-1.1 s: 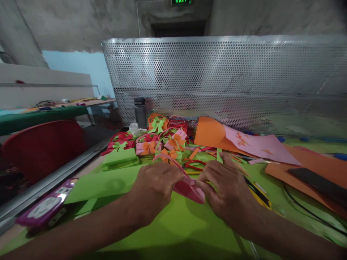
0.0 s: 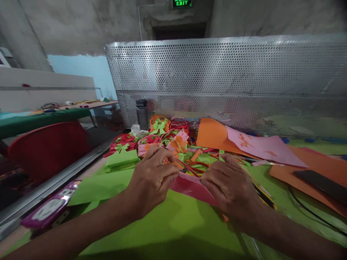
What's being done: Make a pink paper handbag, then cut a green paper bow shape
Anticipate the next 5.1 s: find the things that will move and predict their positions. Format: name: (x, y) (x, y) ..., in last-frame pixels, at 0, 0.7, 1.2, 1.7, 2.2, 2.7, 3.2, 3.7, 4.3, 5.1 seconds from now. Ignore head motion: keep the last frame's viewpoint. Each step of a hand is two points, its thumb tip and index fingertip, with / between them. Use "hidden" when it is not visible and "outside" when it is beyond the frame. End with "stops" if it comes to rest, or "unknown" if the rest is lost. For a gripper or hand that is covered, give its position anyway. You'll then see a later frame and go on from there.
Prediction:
pink paper handbag: (191, 188) (192, 190) (194, 197) (190, 193) (183, 189) (182, 188) (185, 190) (194, 194) (191, 185) (189, 186)
left hand: (178, 169)/(180, 175) (174, 170)/(176, 177) (192, 181)/(191, 185) (185, 175)/(182, 184) (178, 172)/(178, 180) (177, 171)/(176, 180) (179, 173)/(180, 182) (189, 182)/(193, 189) (173, 168)/(178, 175) (179, 171)/(183, 162)
right hand: (208, 179)/(204, 189) (202, 175)/(205, 185) (199, 180)/(201, 193) (202, 179)/(202, 191) (204, 179)/(204, 187) (202, 177)/(203, 186) (200, 178)/(196, 179) (203, 186)/(197, 193) (208, 176)/(207, 188) (202, 172)/(204, 184)

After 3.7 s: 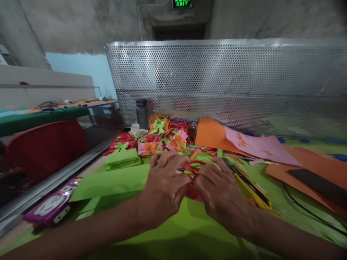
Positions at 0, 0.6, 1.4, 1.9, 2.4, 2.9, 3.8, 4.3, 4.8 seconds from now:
pink paper handbag: (192, 190) (189, 182) (188, 182) (187, 170) (181, 171) (182, 165) (184, 167) (191, 173) (188, 176)
left hand: (188, 178)/(192, 186) (172, 165)/(177, 172) (178, 167)/(182, 159) (178, 166)/(179, 156) (179, 167)/(177, 161) (176, 163)/(178, 158) (186, 174)/(184, 162) (184, 175)/(185, 179) (190, 180)/(184, 185)
right hand: (200, 182)/(195, 189) (206, 173)/(204, 184) (200, 169)/(202, 181) (202, 162)/(205, 175) (196, 169)/(194, 169) (195, 177)/(196, 173) (195, 178)/(195, 185) (199, 172)/(199, 176) (195, 180)/(194, 185)

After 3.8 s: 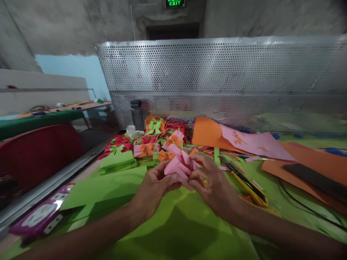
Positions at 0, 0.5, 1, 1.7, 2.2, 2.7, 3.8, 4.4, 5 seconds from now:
pink paper handbag: (181, 168) (188, 174) (184, 177) (181, 172) (178, 167) (180, 170) (180, 170) (179, 170) (182, 177)
left hand: (182, 175)/(180, 163) (180, 176)/(181, 180) (187, 181)/(180, 186) (179, 175)/(174, 181) (175, 170)/(170, 173) (176, 172)/(169, 177) (175, 174)/(173, 176) (175, 173)/(173, 175) (177, 176)/(173, 178)
right hand: (191, 178)/(192, 185) (195, 172)/(196, 177) (191, 181)/(190, 185) (196, 169)/(191, 172) (197, 178)/(189, 154) (198, 180)/(186, 159) (194, 183)/(189, 181) (196, 180)/(189, 175) (198, 178)/(196, 173)

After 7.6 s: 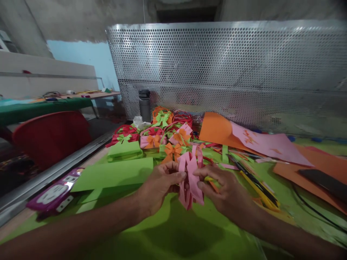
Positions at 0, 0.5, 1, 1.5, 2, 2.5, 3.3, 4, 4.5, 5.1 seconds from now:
pink paper handbag: (190, 179) (190, 178) (188, 174) (189, 171) (187, 168) (186, 167) (185, 165) (188, 164) (189, 169) (192, 169)
left hand: (189, 174)/(184, 175) (191, 175)/(185, 176) (189, 170)/(181, 172) (187, 170)/(181, 172) (184, 167)/(183, 165) (183, 168)/(182, 164) (187, 171)/(183, 171) (190, 173)/(183, 173) (188, 173)/(187, 175) (192, 174)/(190, 178)
right hand: (201, 182)/(192, 178) (200, 184)/(192, 170) (204, 191)/(190, 168) (206, 190)/(191, 166) (210, 186)/(192, 160) (209, 182)/(196, 175) (201, 194)/(192, 192) (202, 179)/(200, 185) (207, 164)/(201, 158) (207, 171)/(203, 175)

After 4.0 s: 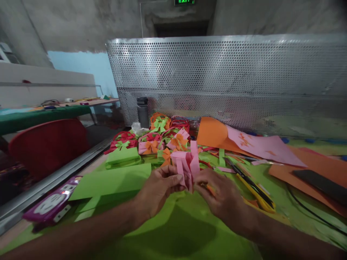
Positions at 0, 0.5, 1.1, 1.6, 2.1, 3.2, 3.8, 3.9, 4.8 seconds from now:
pink paper handbag: (185, 168) (186, 174) (189, 174) (190, 175) (192, 173) (183, 174) (195, 187) (194, 188) (188, 180)
left hand: (187, 177)/(181, 177) (185, 177)/(184, 179) (189, 179)/(187, 183) (186, 181)/(185, 187) (191, 184)/(195, 194) (184, 175)/(186, 175) (195, 194)/(198, 198) (195, 194)/(198, 195) (187, 193)/(192, 199)
right hand: (198, 183)/(197, 189) (203, 168)/(197, 162) (204, 175)/(200, 179) (202, 178)/(203, 187) (206, 179)/(204, 185) (204, 170)/(206, 172) (202, 182)/(192, 166) (200, 184)/(192, 168) (201, 176)/(197, 177)

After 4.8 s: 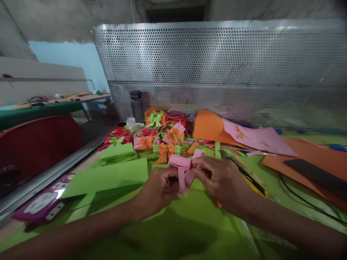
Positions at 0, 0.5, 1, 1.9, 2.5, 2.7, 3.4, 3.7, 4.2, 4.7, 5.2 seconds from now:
pink paper handbag: (183, 173) (184, 176) (179, 169) (185, 170) (184, 183) (185, 186) (186, 184) (185, 186) (173, 164) (174, 166) (173, 163)
left hand: (182, 186)/(187, 191) (185, 183)/(188, 189) (177, 166)/(178, 165) (183, 174)/(184, 172) (181, 182)/(180, 184) (182, 182)/(179, 185) unknown
right hand: (195, 169)/(192, 170) (196, 170)/(197, 179) (193, 167)/(201, 142) (186, 191)/(176, 159) (185, 173)/(185, 174) (186, 173)/(189, 176) (187, 173)/(188, 176) (187, 176)/(190, 180) (184, 172)/(186, 172) (185, 179)/(189, 181) (183, 178)/(183, 171)

